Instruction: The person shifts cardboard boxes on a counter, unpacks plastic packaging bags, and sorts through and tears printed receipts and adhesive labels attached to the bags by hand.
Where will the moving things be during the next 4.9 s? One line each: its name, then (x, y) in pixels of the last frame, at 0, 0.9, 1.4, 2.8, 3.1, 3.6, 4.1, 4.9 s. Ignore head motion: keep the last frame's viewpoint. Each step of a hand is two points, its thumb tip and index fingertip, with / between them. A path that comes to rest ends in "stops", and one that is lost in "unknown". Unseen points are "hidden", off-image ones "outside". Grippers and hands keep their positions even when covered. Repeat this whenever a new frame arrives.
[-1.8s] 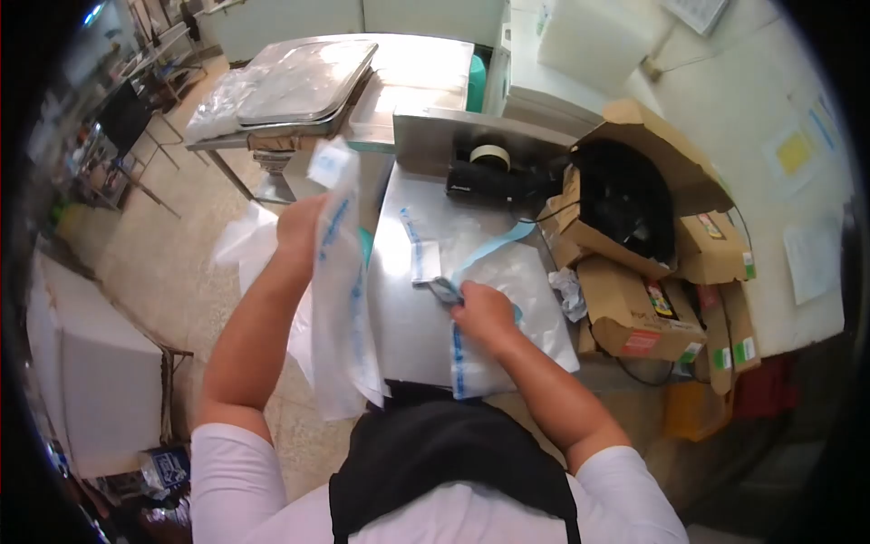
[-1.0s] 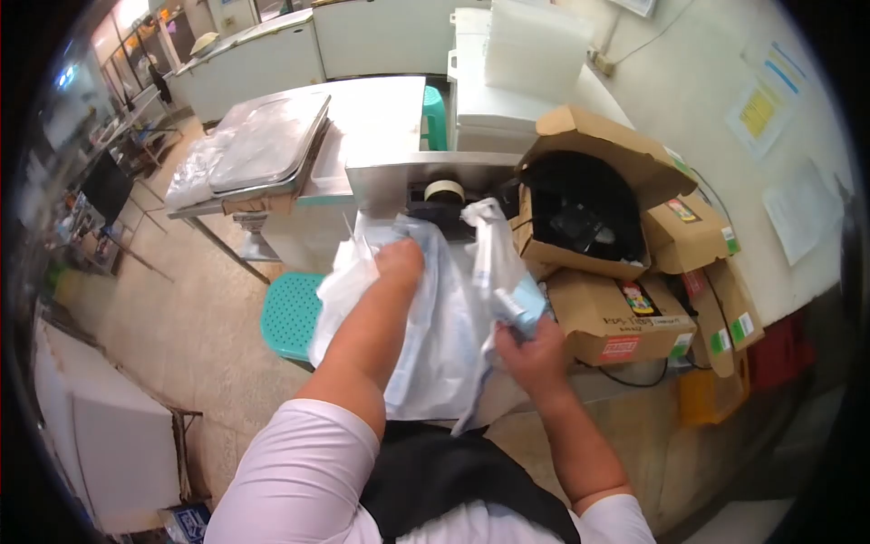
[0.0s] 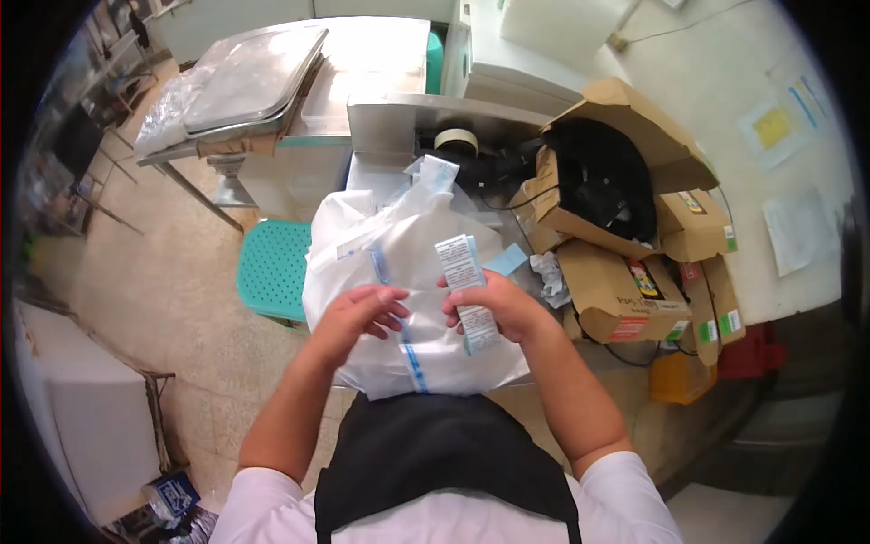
blue-backed label strip: (466, 286) (428, 307) (442, 307) (482, 274) (465, 304) (464, 283) (449, 288) (447, 282)
small white printed label: hidden hidden hidden hidden hidden (462, 348) (453, 275) (442, 309)
left hand: (387, 292)/(402, 296) (428, 348)/(418, 328) (415, 340)/(416, 320) (356, 264)/(364, 244) (274, 234)/(289, 204) (425, 358)/(435, 350) (415, 341)/(431, 299) (435, 334)/(447, 320)
right hand: (452, 295)/(440, 286) (414, 333)/(409, 317) (462, 287)/(447, 284) (597, 170)/(581, 146) (535, 157)/(520, 139) (475, 284)/(441, 320) (467, 311)/(471, 253) (457, 324)/(455, 305)

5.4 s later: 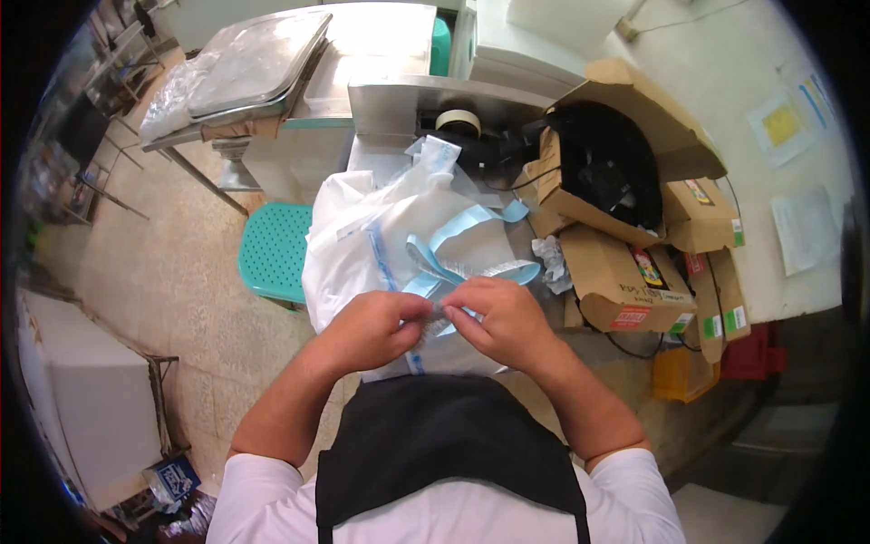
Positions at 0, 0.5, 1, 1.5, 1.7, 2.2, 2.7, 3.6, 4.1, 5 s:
blue-backed label strip: (446, 269) (439, 274) (497, 271) (496, 264) (490, 248) (488, 261) (491, 268) stops
small white printed label: (438, 313) (534, 272) (581, 297) (570, 305) (579, 314) (537, 328) (487, 323) (476, 330) stops
left hand: (415, 327)/(428, 314) (391, 113)/(402, 106) (461, 309)/(476, 271) (457, 297)/(477, 261) (452, 280)/(456, 264) (461, 239)/(491, 180) (444, 301)/(452, 293) (449, 364)/(464, 340) (444, 358)/(454, 330) (444, 369)/(462, 339)
right hand: (453, 313)/(452, 308) (539, 274)/(535, 272) (572, 301)/(564, 298) (562, 306)/(556, 304) (567, 315)/(563, 312) (523, 332)/(521, 328) (490, 329)/(490, 322) (485, 342)/(479, 321) (489, 344)/(478, 323) (494, 342)/(488, 322)

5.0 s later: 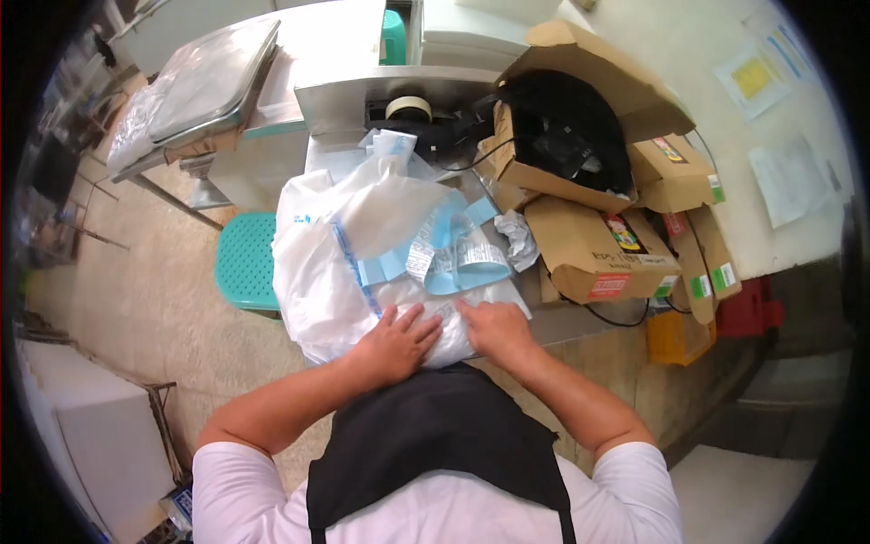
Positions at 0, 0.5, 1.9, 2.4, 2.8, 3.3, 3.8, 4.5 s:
blue-backed label strip: (446, 252) (446, 252) (446, 252) (446, 252) (446, 252) (446, 252) (428, 270) (440, 253)
translucent plastic bag with blue print: (428, 292) (428, 292) (486, 285) (499, 224) (601, 240) stops
small white printed label: (444, 317) (444, 317) (516, 212) hidden hidden hidden hidden hidden
left hand: (422, 360)/(436, 327) (407, 339)/(413, 300) (332, 267)/(325, 253) (415, 358)/(423, 336) (424, 331)/(422, 298) (372, 306)/(361, 289) (380, 285)/(380, 258) (408, 295)/(413, 279)
right hand: (469, 327)/(460, 307) (462, 319)/(465, 316) (552, 166)/(531, 173) (650, 215)/(639, 203) (709, 223)/(701, 207) (474, 335)/(470, 331) (434, 293)/(436, 312) (419, 321)/(422, 295)

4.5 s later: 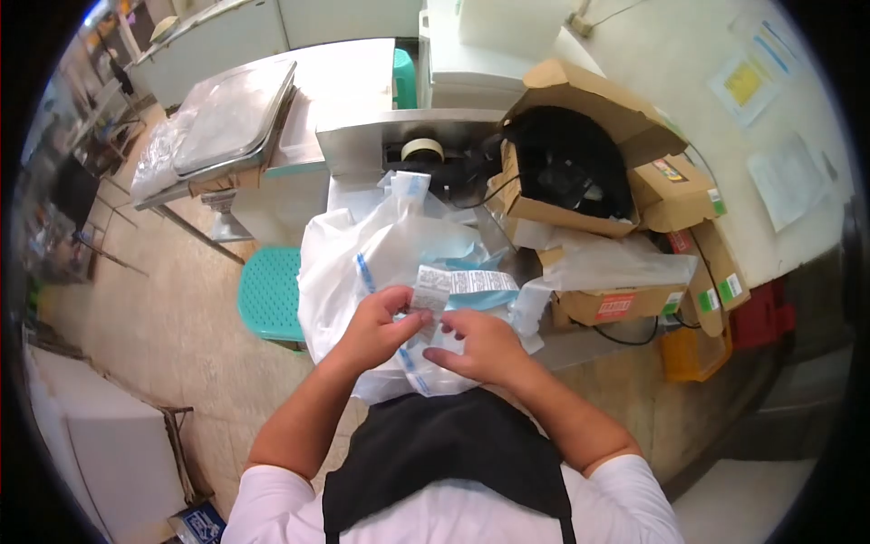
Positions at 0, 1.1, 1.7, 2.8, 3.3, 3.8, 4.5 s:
blue-backed label strip: (455, 283) (458, 288) (415, 293) (429, 296) stops
translucent plastic bag with blue print: (435, 306) (435, 306) (435, 306) (435, 306) (435, 306) (435, 306) (448, 319)
small white printed label: (432, 283) (440, 328) (485, 292) (462, 332) (462, 338) (462, 338) (456, 330)
left hand: (427, 322)/(431, 308) (433, 335)/(435, 326) (353, 213)/(355, 204) (458, 376)/(453, 352) (455, 380)/(444, 354) (443, 370)/(441, 337) (434, 356)/(423, 303)
right hand: (437, 346)/(440, 323) (451, 330)/(449, 323) (497, 296)/(495, 289) (478, 338)/(469, 327) (481, 353)/(478, 344) (473, 346)/(480, 341) (481, 340)/(484, 336)

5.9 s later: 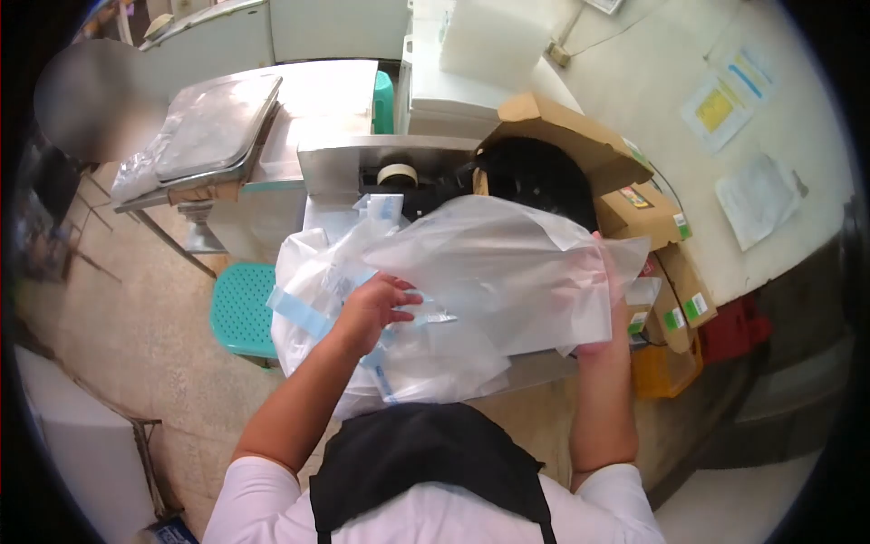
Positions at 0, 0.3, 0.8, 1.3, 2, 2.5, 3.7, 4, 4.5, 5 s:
translucent plastic bag with blue print: (572, 288) (572, 288) (572, 288) (572, 288) (578, 288) (632, 224) (574, 285) (619, 275) (599, 294) (588, 294)
translucent plastic bag with blue print: (503, 272) (515, 256) (438, 278) (412, 284) (435, 283) (631, 242) (562, 289) (614, 276) (594, 304) (581, 306)
left hand: (397, 286)/(406, 278) (414, 263)/(416, 258) (332, 215)/(367, 219) (389, 259)/(468, 248) (371, 285)/(375, 279) (424, 340)/(459, 283) (536, 326)/(560, 313) (588, 251)/(584, 246) (503, 272)/(498, 219) (367, 313)/(368, 293)
right hand: (601, 239)/(571, 238) (626, 222)/(587, 214) (614, 231)/(596, 219) (427, 297)/(469, 214) (585, 297)/(594, 274) (685, 247)/(674, 236) (588, 268)/(590, 269) (632, 278)/(637, 279) (631, 342)/(627, 323) (605, 323)/(639, 244)

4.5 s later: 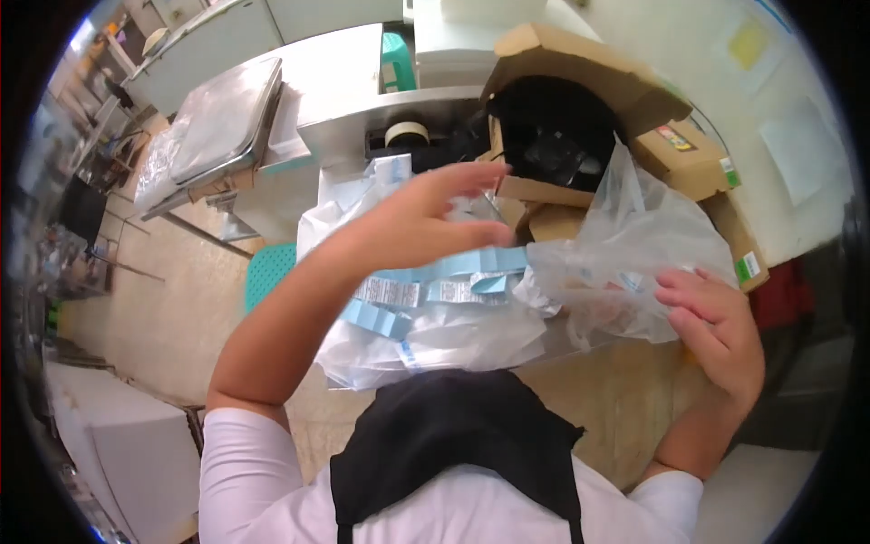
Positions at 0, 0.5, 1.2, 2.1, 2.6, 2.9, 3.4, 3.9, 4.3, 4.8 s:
blue-backed label strip: (428, 283) (428, 283) (428, 283) (428, 283) (376, 288) (380, 294) (374, 282) (365, 283) (365, 282) (393, 290)
translucent plastic bag with blue print: (632, 258) (619, 258) (784, 203) (644, 229) stops
translucent plastic bag with blue print: (625, 272) (612, 272) (776, 216) (638, 237) stops
small white printed label: hidden hidden hidden hidden hidden hidden (363, 277) (371, 291) (380, 297) (410, 263)
left hand: (504, 237)/(501, 171) (369, 289)/(374, 266) (385, 302)/(383, 270) (338, 312)/(329, 320) (336, 325)/(315, 299) (313, 305)/(303, 296) (345, 326)/(347, 307) (360, 304)/(361, 300) (375, 318)/(376, 301) (365, 310)/(367, 295)
right hand: (670, 323)/(666, 296) (642, 292)/(679, 194) (785, 226)/(785, 215) (451, 330)/(448, 318) (417, 277)/(421, 266) (412, 298)/(414, 284) (372, 278)/(370, 292) (382, 288)/(396, 282) (389, 304)/(385, 293) (425, 264)/(427, 259)

